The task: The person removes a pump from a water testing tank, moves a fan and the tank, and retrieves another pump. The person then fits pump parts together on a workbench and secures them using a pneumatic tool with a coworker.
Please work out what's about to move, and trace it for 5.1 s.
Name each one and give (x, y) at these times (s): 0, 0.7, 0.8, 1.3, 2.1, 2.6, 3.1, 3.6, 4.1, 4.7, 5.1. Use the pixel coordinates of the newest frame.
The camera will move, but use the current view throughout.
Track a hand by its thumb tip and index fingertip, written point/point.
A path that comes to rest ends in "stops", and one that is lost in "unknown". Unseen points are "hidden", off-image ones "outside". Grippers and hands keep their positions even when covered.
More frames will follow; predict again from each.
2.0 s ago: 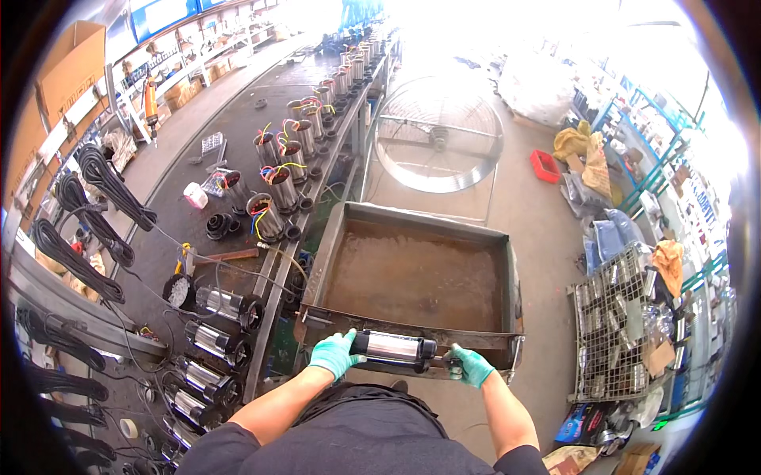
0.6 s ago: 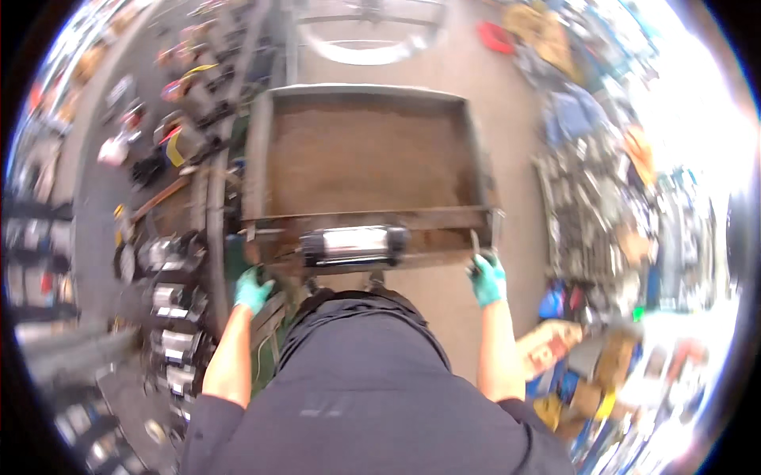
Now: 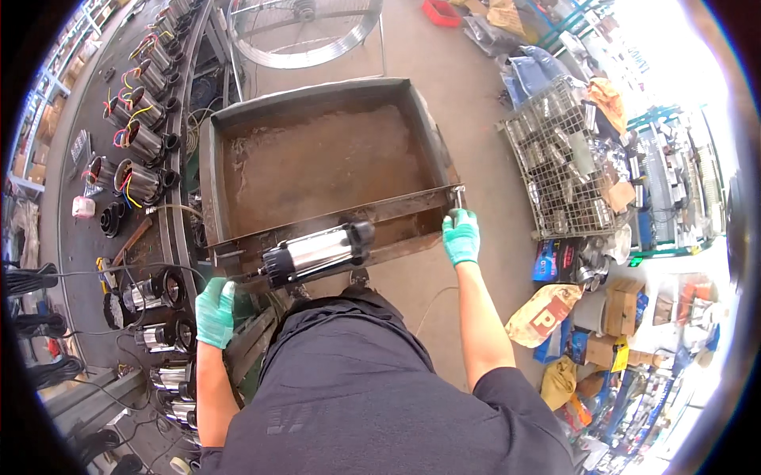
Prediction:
steel pump with black end caps and cable: (316, 253) (379, 233) (379, 232) (398, 230) (216, 247) (144, 246) stops
rectangular metal water tank on legs: (329, 176) (329, 176) (329, 176) (329, 176) (329, 176) (329, 176) (329, 176) (329, 176) (333, 171) (328, 176) (334, 157)
left hand: (232, 283)/(230, 285) (312, 248)/(304, 236) (313, 248)/(305, 235) (286, 283)/(273, 271) (66, 276)/(63, 284) (87, 282)/(85, 276) (117, 300)/(109, 296) (219, 234)/(217, 225) (260, 209)/(255, 222) (258, 216)/(252, 226) (269, 179)/(260, 192)
right hand: (449, 216)/(453, 213) (411, 223)/(411, 215) (411, 223)/(411, 215) (424, 209)/(412, 206) (285, 205)/(285, 188) (152, 218)/(166, 209) (190, 218)/(197, 204) (413, 249)/(408, 254) (387, 181)/(395, 191) (387, 183)/(393, 193) (398, 162)/(403, 174)

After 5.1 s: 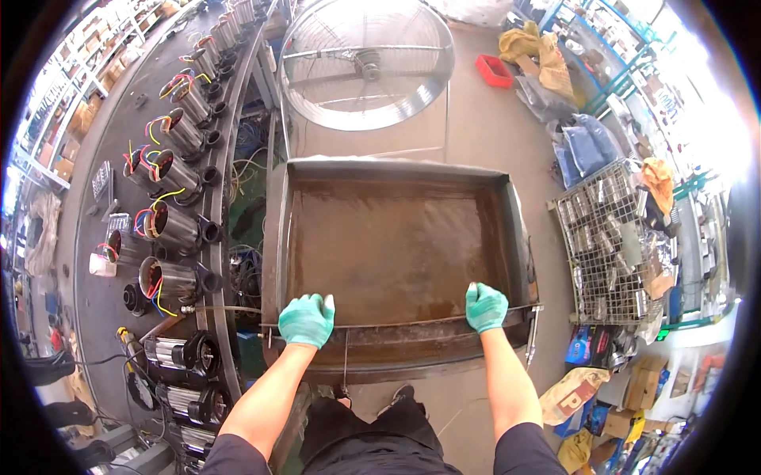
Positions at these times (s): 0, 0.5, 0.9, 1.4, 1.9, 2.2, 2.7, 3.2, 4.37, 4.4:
rectangular metal water tank on legs: (398, 264) (412, 219) (421, 205) (426, 199) (431, 182) (426, 195) (430, 194) (431, 186) (445, 183) (445, 183)
left hand: (330, 298)/(318, 307) (348, 230)/(334, 247) (381, 221)/(368, 238) (403, 213)/(396, 239) (423, 209)/(419, 224) (410, 215)/(405, 235) (399, 218)/(391, 232) (379, 234)/(377, 231) (441, 317)/(436, 312) (448, 315)/(442, 310)
right hand: (472, 284)/(475, 295) (486, 232)/(488, 242) (500, 196)/(504, 208) (510, 183)/(516, 196) (533, 176)/(537, 178) (515, 185)/(517, 186) (508, 187)/(511, 187) (510, 339)/(506, 343) (405, 463)/(398, 465) (404, 464)/(397, 466)

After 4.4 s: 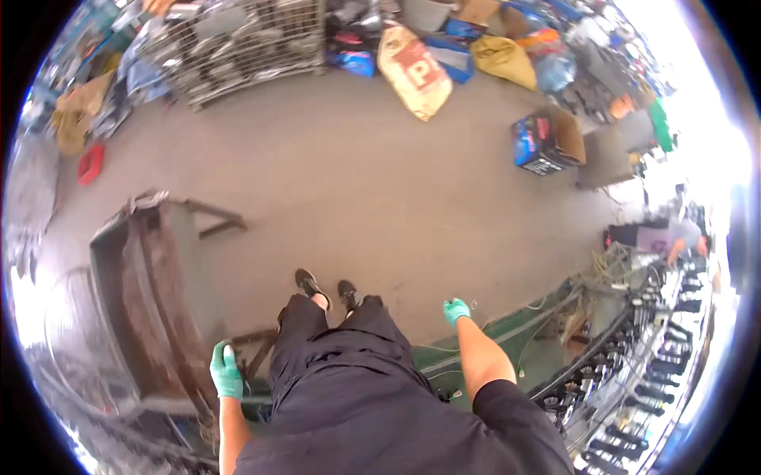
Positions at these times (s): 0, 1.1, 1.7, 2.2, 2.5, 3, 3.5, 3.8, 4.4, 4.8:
large silver drum fan: (74, 338) (74, 338) (74, 338) (74, 338) (74, 338) (74, 338) (74, 338) (74, 338) (76, 350) (82, 352)
left hand: (227, 346)/(230, 342) (287, 333)/(298, 332) (279, 269)/(286, 268) (391, 184)/(405, 188) (273, 155)/(285, 161) (112, 197)/(119, 199) (60, 244)/(62, 244) (48, 293)/(49, 295) (49, 325)/(53, 326) (51, 325)/(56, 325)
right hand: (443, 301)/(448, 304) (403, 126)/(412, 129) (298, 81)/(302, 84) (202, 97)/(205, 99) (160, 87)/(165, 85) (129, 88)/(135, 85) (44, 221)/(45, 223) (35, 278)/(37, 281) (56, 377)/(59, 379) (77, 393)/(80, 395)

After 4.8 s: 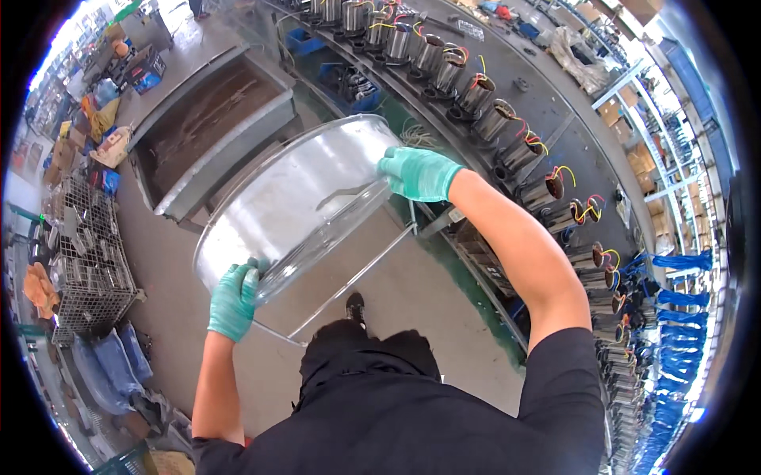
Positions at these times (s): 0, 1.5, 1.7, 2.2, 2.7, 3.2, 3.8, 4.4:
large silver drum fan: (300, 208) (309, 221) (326, 234) (355, 307) (407, 354) (439, 370) (441, 377) (465, 382)
left hand: (256, 272)/(262, 267) (255, 294)/(259, 298) (278, 318)/(274, 318) (335, 408)/(332, 406) (413, 451)/(400, 446) (465, 458)/(453, 453) (458, 473)/(447, 466) outside
right hand: (391, 180)/(389, 173) (406, 215)/(387, 213) (428, 238)/(413, 233) (461, 304)/(448, 301) (516, 353)/(502, 353) (545, 367)/(534, 367) (550, 371)/(547, 365) (486, 432)/(491, 427)

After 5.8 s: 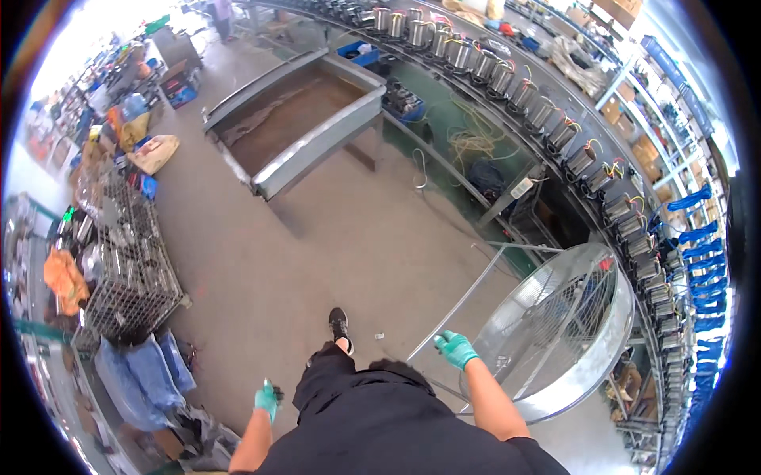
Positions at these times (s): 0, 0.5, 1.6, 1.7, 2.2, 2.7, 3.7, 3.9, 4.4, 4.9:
rectangular metal water tank on legs: (295, 121) (295, 121) (295, 121) (295, 121) (295, 121) (295, 121) (299, 127) (303, 131) (332, 155) (364, 182)
left hand: (266, 377)/(281, 387) (310, 204)/(312, 220) (343, 173)/(347, 187) (337, 176)/(341, 192) (321, 209)/(332, 224) (262, 246)/(275, 244) (252, 223)/(261, 216) (260, 228)/(270, 220) (295, 249)/(308, 239) (336, 287)/(357, 282)
right hand: (435, 336)/(438, 338) (470, 313)/(466, 318) (496, 215)/(493, 220) (493, 209)/(490, 215) (470, 155)/(474, 163) (390, 117)/(392, 127) (371, 119)/(372, 128) (381, 125)/(381, 132) (423, 151)/(422, 159) (469, 180)/(467, 190)

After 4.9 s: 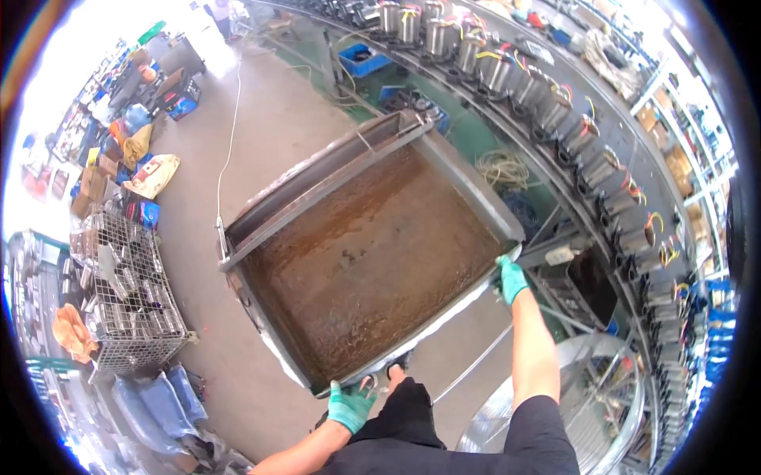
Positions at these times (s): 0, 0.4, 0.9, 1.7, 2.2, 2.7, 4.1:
rectangular metal water tank on legs: (369, 252) (387, 276) (398, 293) (408, 275) stops
left hand: (333, 380)/(357, 373) (368, 405)/(393, 403) (402, 424)/(426, 420) (212, 375)/(225, 378) (197, 368)/(205, 375) (192, 355)/(205, 363) (206, 122)/(204, 129)
right hand: (499, 255)/(496, 266) (529, 275)/(523, 283) (550, 279)/(546, 281) (400, 375)/(409, 358) (278, 331)/(277, 320) (213, 205)/(219, 195) (344, 145)/(356, 146)

